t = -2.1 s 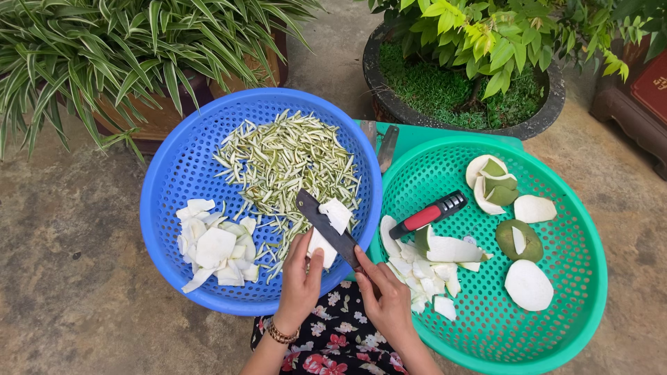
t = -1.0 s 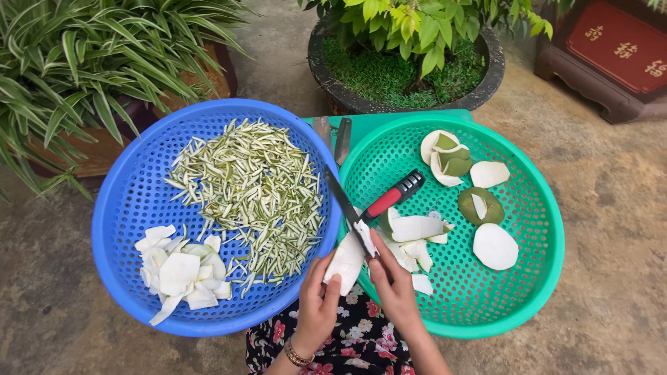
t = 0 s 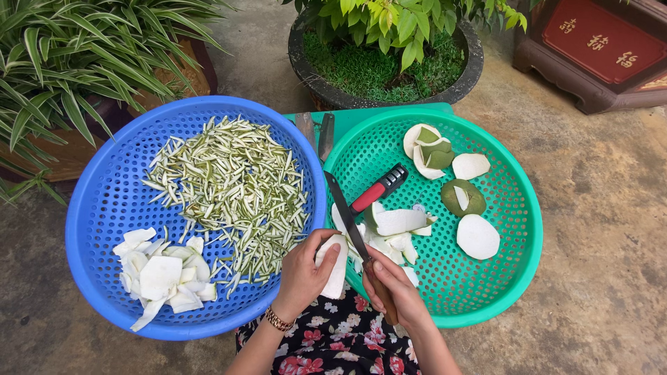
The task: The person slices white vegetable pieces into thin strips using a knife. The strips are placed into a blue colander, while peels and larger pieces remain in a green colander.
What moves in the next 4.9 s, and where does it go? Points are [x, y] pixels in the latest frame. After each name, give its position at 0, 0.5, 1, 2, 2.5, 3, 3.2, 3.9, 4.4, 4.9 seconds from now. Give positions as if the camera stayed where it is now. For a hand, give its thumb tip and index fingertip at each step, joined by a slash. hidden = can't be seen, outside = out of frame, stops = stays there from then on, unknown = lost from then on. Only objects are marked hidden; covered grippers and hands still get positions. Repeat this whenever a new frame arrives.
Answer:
black-bladed knife with wooden handle: [356, 240] [353, 254] [354, 255] [384, 247] [394, 242] [372, 241] [400, 233] [354, 221] [372, 210] [378, 211]
white pomelo peel piece: [333, 267] [325, 248] [335, 261] [352, 280] [341, 268] [340, 291] [310, 277] [314, 251] [333, 247] [336, 255]
left hand: [339, 246]/[335, 235] [333, 239]/[330, 234] [339, 254]/[338, 243] [363, 262]/[357, 255] [335, 243]/[339, 235] [363, 261]/[359, 260] [320, 242]/[322, 235] [292, 236]/[298, 237] [305, 244]/[317, 261] [341, 275]/[328, 239]
right hand: [379, 262]/[360, 246] [373, 285]/[364, 259] [371, 283]/[366, 251] [399, 268]/[380, 265] [407, 258]/[393, 269] [391, 262]/[372, 257] [412, 248]/[397, 260] [328, 260]/[334, 233] [351, 239]/[347, 219] [358, 236]/[357, 218]

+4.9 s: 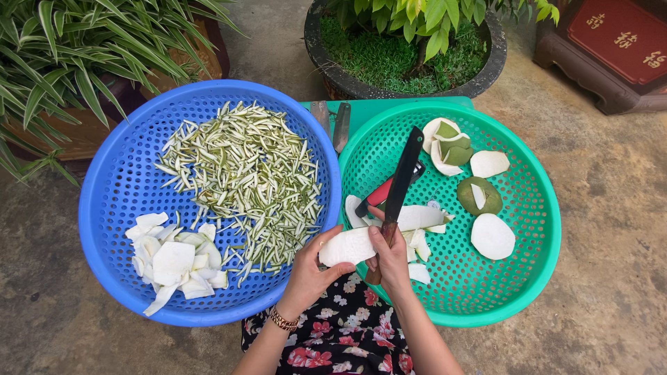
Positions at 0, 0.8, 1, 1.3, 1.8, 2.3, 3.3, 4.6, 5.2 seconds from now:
black-bladed knife with wooden handle: [393, 205] [366, 229] [347, 258] [351, 264] [347, 238] [355, 254] [360, 257] [354, 248] [373, 223]
white pomelo peel piece: [348, 247] [332, 216] [334, 214] [335, 215] [341, 225] [340, 217] [332, 233] [333, 231] [373, 243]
left hand: [353, 267]/[342, 230] [325, 234]/[315, 210] [324, 233]/[317, 214] [322, 235]/[318, 219] [332, 243]/[328, 228] [326, 235]/[327, 223] [331, 241]/[337, 233] [337, 228]/[339, 220] [373, 252]/[370, 236]
right hand: [372, 229]/[371, 211] [367, 264]/[380, 231] [364, 288]/[363, 259] [366, 296]/[366, 266] [360, 266]/[365, 233] [370, 284]/[375, 250] [375, 285]/[383, 251] [369, 280]/[379, 244] [385, 255]/[389, 228]

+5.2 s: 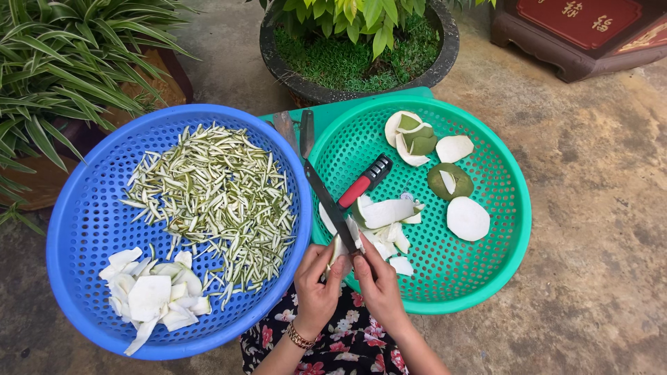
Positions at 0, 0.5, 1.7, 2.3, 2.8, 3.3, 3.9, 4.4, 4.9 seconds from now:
black-bladed knife with wooden handle: [341, 227] [343, 238] [394, 221] [368, 249] [350, 272] [358, 279] [349, 252] [352, 224] [354, 254]
white pomelo peel piece: [341, 248] [336, 254] [331, 259] [325, 231] [331, 234] [329, 230] [326, 229] [344, 242] [329, 237]
left hand: [341, 257]/[337, 241] [337, 243]/[334, 237] [322, 247]/[328, 241] [322, 237]/[317, 221] [317, 237]/[319, 236] [316, 235]/[315, 241] [323, 244]/[319, 243] [341, 260]/[331, 262] [326, 245]/[324, 233]
right hand: [357, 257]/[358, 230] [361, 267]/[359, 241] [410, 239]/[396, 249] [384, 277]/[388, 253] [370, 301]/[371, 273] [379, 307]/[379, 276] [363, 276]/[366, 244] [365, 255]/[368, 226] [370, 278]/[367, 246]

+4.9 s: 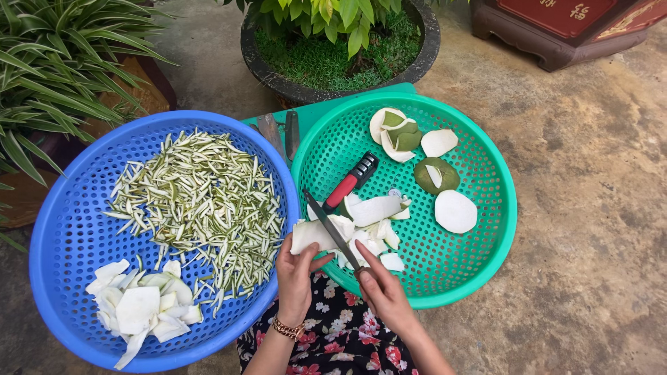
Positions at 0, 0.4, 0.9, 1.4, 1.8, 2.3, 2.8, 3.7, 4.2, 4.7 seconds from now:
black-bladed knife with wooden handle: [345, 250] [343, 259] [337, 235] [380, 223] [371, 238] [364, 235] [349, 263] [369, 228] [345, 253] [344, 255]
white pomelo peel piece: [319, 234] [308, 237] [327, 256] [332, 244] [329, 232] [340, 233] [322, 221] [330, 235] [316, 210] [326, 212]
left hand: [316, 243]/[314, 231] [314, 242]/[306, 238] [335, 258]/[322, 260] [316, 243]/[320, 233] [311, 231]/[316, 226] [344, 245]/[334, 223] [326, 245]/[308, 213] [335, 253]/[314, 223] [323, 237]/[295, 206] [327, 245]/[297, 214]
right hand: [361, 273]/[357, 242] [362, 288]/[368, 252] [352, 262]/[356, 229] [395, 243]/[383, 224] [388, 260]/[374, 241] [378, 253]/[366, 233] [367, 293]/[364, 266] [383, 247]/[379, 221] [365, 286]/[361, 259] [357, 281]/[360, 250]

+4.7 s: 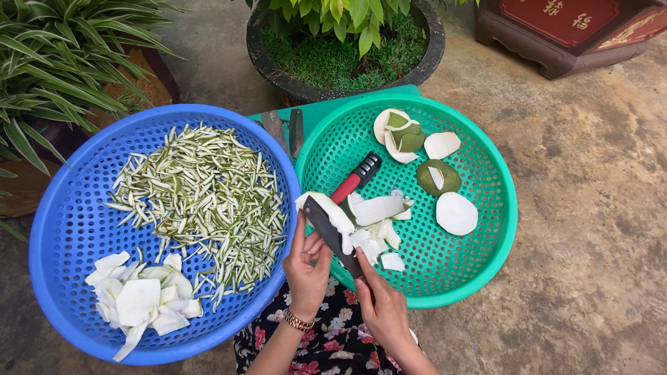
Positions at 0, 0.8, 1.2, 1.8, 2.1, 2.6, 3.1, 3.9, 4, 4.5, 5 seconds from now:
black-bladed knife with wooden handle: [345, 254] [371, 221] [379, 233] [322, 270] [287, 282] [265, 268] [253, 266] [250, 272] [253, 283] [243, 259] [273, 249]
white pomelo peel piece: [327, 211] [328, 217] [320, 237] [276, 258] [237, 268] [232, 276] [232, 281] [223, 277] [213, 275] [235, 281] [226, 290]
left hand: [328, 244]/[298, 212] [333, 244]/[301, 210] [319, 243]/[308, 221] [284, 247]/[272, 232] [244, 257]/[228, 247] [237, 267]/[224, 258] [236, 268]/[227, 260] [228, 265]/[212, 261] [218, 263]/[201, 259] [234, 266]/[228, 263] [226, 281]/[226, 265]
right hand: [357, 281]/[361, 250] [387, 238]/[370, 224] [394, 248]/[381, 228] [339, 294]/[331, 268] [314, 307]/[305, 279] [288, 288]/[278, 267] [276, 289]/[267, 267] [272, 291]/[262, 270] [277, 304]/[267, 281] [266, 277]/[256, 260] [276, 285]/[279, 253]

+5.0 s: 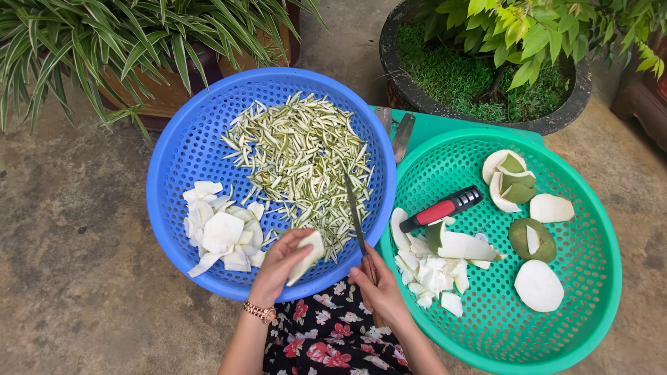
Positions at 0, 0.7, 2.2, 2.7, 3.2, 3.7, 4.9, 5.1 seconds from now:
black-bladed knife with wooden handle: [360, 237] [329, 223] [350, 216] [359, 192] [348, 230] [332, 267] [327, 238] [338, 241]
white pomelo peel piece: [306, 256] [313, 275] [319, 249] [332, 228] [304, 229] [289, 225] [302, 242] [301, 240]
left hand: [310, 248]/[313, 234] [323, 263]/[326, 257] [331, 267]/[323, 233] [322, 238]/[327, 220] [308, 240]/[299, 216] [300, 234]/[283, 212] [314, 251]/[306, 226] [315, 250]/[304, 224]
right hand: [353, 272]/[361, 244] [335, 258]/[337, 220] [333, 246]/[339, 219] [335, 235]/[348, 202] [350, 270]/[359, 237] [347, 304]/[346, 274] [342, 268]/[337, 243] [350, 269]/[344, 248]

